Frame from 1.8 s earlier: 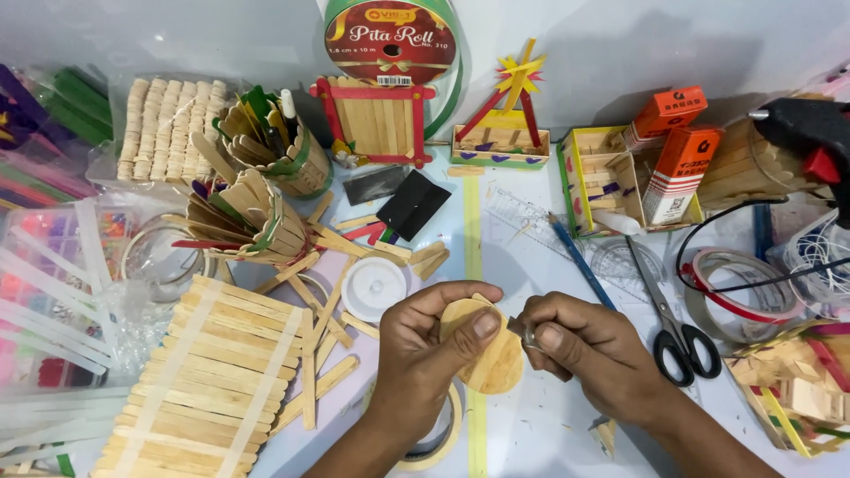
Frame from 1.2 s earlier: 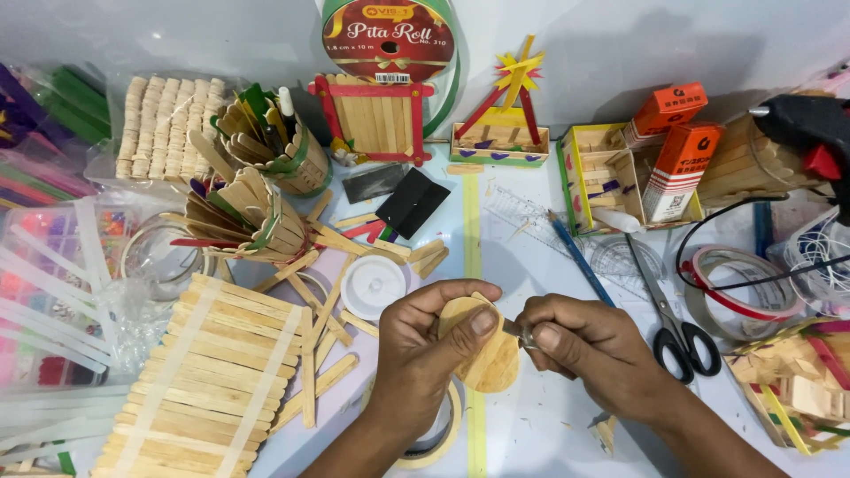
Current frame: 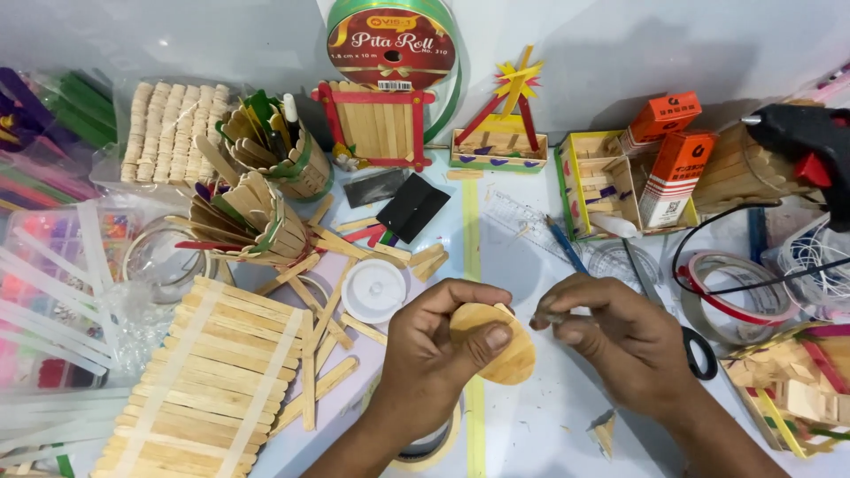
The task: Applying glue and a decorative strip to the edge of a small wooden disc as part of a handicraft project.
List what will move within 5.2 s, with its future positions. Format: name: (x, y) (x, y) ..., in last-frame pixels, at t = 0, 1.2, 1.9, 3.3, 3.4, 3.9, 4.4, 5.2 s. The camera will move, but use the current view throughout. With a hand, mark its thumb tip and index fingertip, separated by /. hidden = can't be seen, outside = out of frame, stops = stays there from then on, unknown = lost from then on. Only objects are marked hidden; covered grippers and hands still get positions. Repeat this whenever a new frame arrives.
small wooden disc: (493, 344) (500, 361) (501, 364) (494, 354) (493, 353) (494, 353) (497, 358) (500, 366)
yellow utility knife: (554, 319) (549, 360) (549, 356) (552, 352) (551, 354) (547, 351) (555, 336) (551, 355)
left hand: (506, 331)/(506, 304) (520, 357)/(510, 272) (520, 361)/(513, 271) (520, 351)/(508, 279) (518, 349)/(508, 277) (517, 348)/(507, 276) (521, 356)/(510, 275) (525, 367)/(519, 281)
right hand: (565, 330)/(550, 309) (554, 361)/(547, 345) (554, 357)/(551, 338) (555, 354)/(551, 338) (555, 358)/(550, 339) (549, 358)/(545, 339) (559, 340)/(556, 322) (553, 358)/(547, 341)

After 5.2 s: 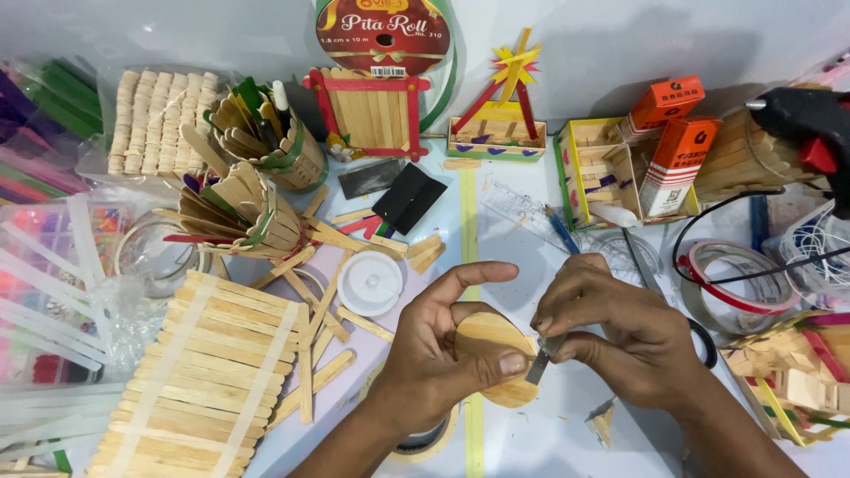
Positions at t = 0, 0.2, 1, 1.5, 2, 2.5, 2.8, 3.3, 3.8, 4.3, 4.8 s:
small wooden disc: (497, 360) (498, 363) (498, 362) (498, 366) (508, 376) (478, 326) (484, 336) (488, 339) (494, 351) stops
yellow utility knife: (549, 348) (548, 346) (548, 352) (546, 344) (582, 292) (556, 314) (543, 334) (544, 344) (549, 337) (547, 351) (556, 325)
left hand: (522, 361)/(516, 273) (523, 364)/(520, 275) (523, 364)/(515, 267) (522, 367)/(520, 271) (535, 386)/(532, 277) (507, 324)/(507, 319) (514, 338)/(513, 325) (514, 341)/(511, 335) (522, 354)/(510, 347) (519, 352)/(510, 343) (522, 361)/(512, 352)
right hand: (551, 351)/(545, 334) (551, 345)/(547, 329) (554, 355)/(545, 339) (547, 342)/(545, 329) (586, 302)/(582, 277) (558, 321)/(545, 297) (545, 335)/(533, 322) (542, 340)/(532, 330) (552, 336)/(538, 323) (545, 352)/(534, 332) (559, 326)/(550, 309)

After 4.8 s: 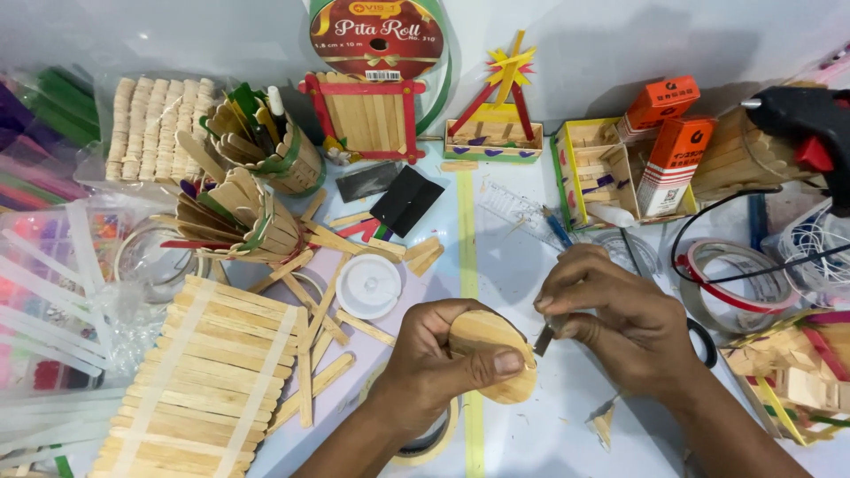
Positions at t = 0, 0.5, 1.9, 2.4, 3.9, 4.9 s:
yellow utility knife: (552, 325) (547, 351) (550, 343) (545, 362) (552, 351) (566, 310)
left hand: (519, 362)/(509, 352) (519, 362)/(510, 353) (514, 365)/(512, 351) (519, 371)/(520, 360) (521, 370)/(518, 358) (517, 342)/(506, 342)
right hand: (555, 326)/(546, 309) (548, 354)/(535, 333) (548, 344)/(538, 327) (546, 360)/(531, 343) (550, 353)/(536, 334) (570, 320)/(550, 296)

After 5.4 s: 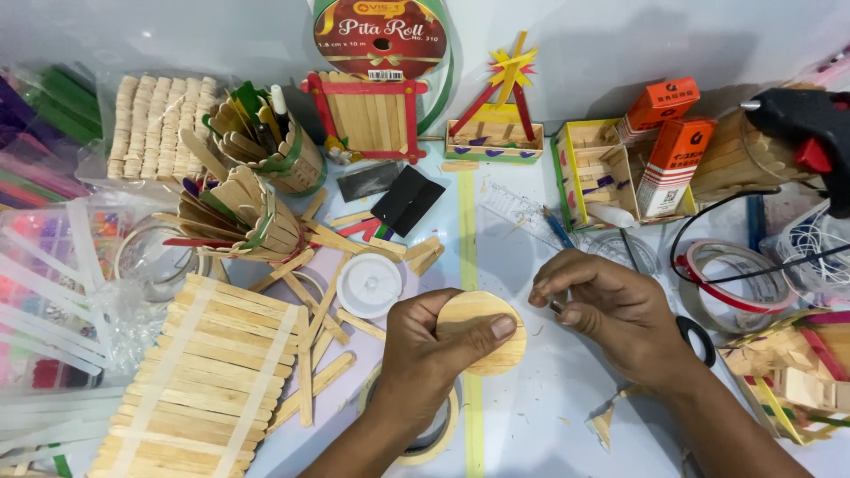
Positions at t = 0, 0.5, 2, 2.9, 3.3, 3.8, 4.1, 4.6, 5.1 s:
small wooden disc: (481, 333) (487, 338) (501, 364) (504, 367) (511, 377) (506, 374) (507, 378) (512, 382) (495, 344)
yellow utility knife: (559, 304) (543, 327) (553, 353) (555, 358) (557, 338) (554, 360) (554, 348) (553, 349) (549, 295)
left hand: (511, 322)/(503, 332) (511, 333)/(510, 321) (527, 368)/(523, 353) (531, 372)/(526, 359) (535, 382)/(531, 367) (531, 377)/(531, 364) (529, 382)/(528, 372) (533, 393)/(529, 379) (528, 338)/(516, 332)
right hand: (560, 311)/(543, 294) (544, 339)/(528, 315) (549, 358)/(540, 337) (555, 364)/(538, 343) (556, 344)/(545, 326) (553, 364)/(541, 346) (553, 355)/(541, 335) (548, 358)/(539, 338) (557, 304)/(535, 291)

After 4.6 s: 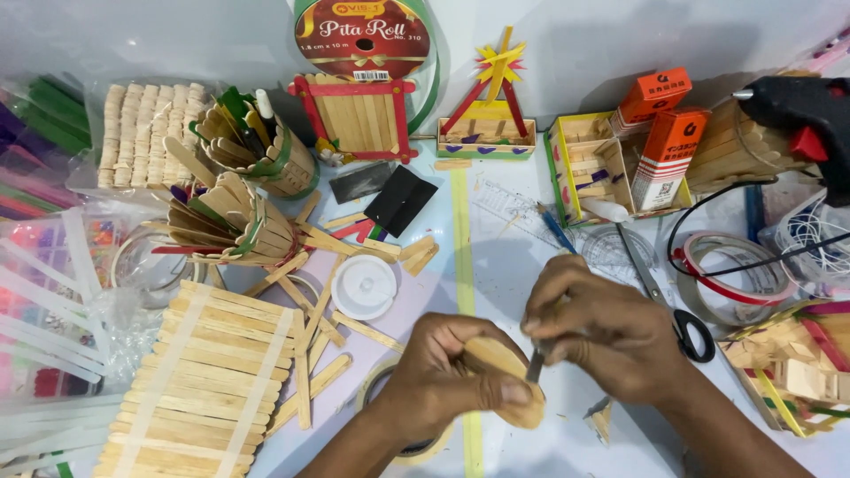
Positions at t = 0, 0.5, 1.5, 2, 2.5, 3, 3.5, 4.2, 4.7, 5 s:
small wooden disc: (503, 381) (487, 343) (476, 335) (480, 346) (486, 354) (453, 309) (449, 299) (383, 290) (302, 269) (327, 268)
yellow utility knife: (543, 347) (539, 292) (544, 311) (537, 335) (539, 337) (547, 277) (548, 284) hidden hidden hidden
small worn grey sandpaper piece: (360, 181) (360, 181) (360, 181) (360, 181) (360, 181) (360, 181) (360, 181) (360, 181) (337, 188) (342, 184)
black sandpaper piece: (400, 200) (400, 200) (400, 200) (400, 200) (400, 200) (400, 200) (400, 200) (400, 200) (400, 200) (357, 214)
left hand: (524, 392)/(522, 377) (519, 336)/(508, 331) (498, 322)/(496, 291) (500, 339)/(498, 286) (508, 347)/(509, 295) (478, 296)/(450, 259) (459, 286)/(441, 249) (417, 274)/(409, 267) (319, 249)/(311, 258) (341, 253)/(341, 252)
right hand: (539, 356)/(529, 336) (548, 301)/(526, 289) (560, 319)/(521, 303) (534, 352)/(511, 310) (535, 351)/(513, 310) (536, 280)/(529, 274) (527, 282)/(529, 269) (503, 275)/(497, 262) (363, 190)/(348, 171) (366, 179)/(361, 179)

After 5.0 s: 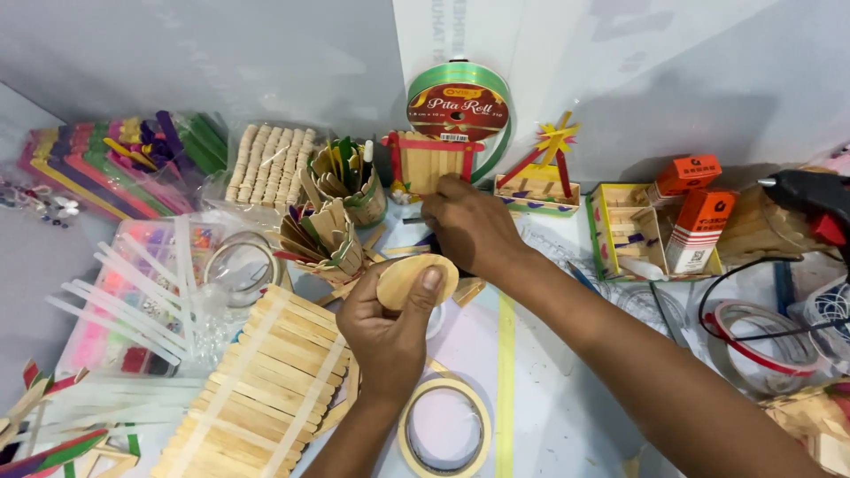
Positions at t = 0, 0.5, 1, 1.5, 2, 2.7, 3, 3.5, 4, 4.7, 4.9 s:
small wooden disc: (417, 283) (481, 314) (514, 357) (524, 349) (514, 356) (525, 349) (526, 347) (526, 345) (518, 354) (513, 331) (516, 333)
small worn grey sandpaper piece: (417, 220) (534, 275) (539, 351) (553, 329) (547, 347) (552, 330) (553, 328) (551, 327) (546, 344) (570, 315) (573, 315)
black sandpaper piece: (432, 246) (466, 255) stops
left hand: (432, 271)/(427, 272) (504, 298)/(502, 291) (541, 339)/(541, 339) (549, 337)/(547, 333) (542, 341)/(544, 336) (551, 337)/(548, 335) (549, 336)/(545, 332) (548, 334)/(547, 331) (542, 335)/(542, 335) (529, 321)/(528, 327) (533, 323)/(530, 327)
right hand: (436, 219)/(431, 218) (543, 296)/(539, 261) (566, 361)/(533, 334) (570, 340)/(548, 315) (569, 354)/(542, 329) (567, 345)/(547, 315) (567, 343)/(549, 314) (567, 344)/(549, 316) (569, 353)/(542, 328) (576, 329)/(565, 296) (580, 328)/(568, 297)

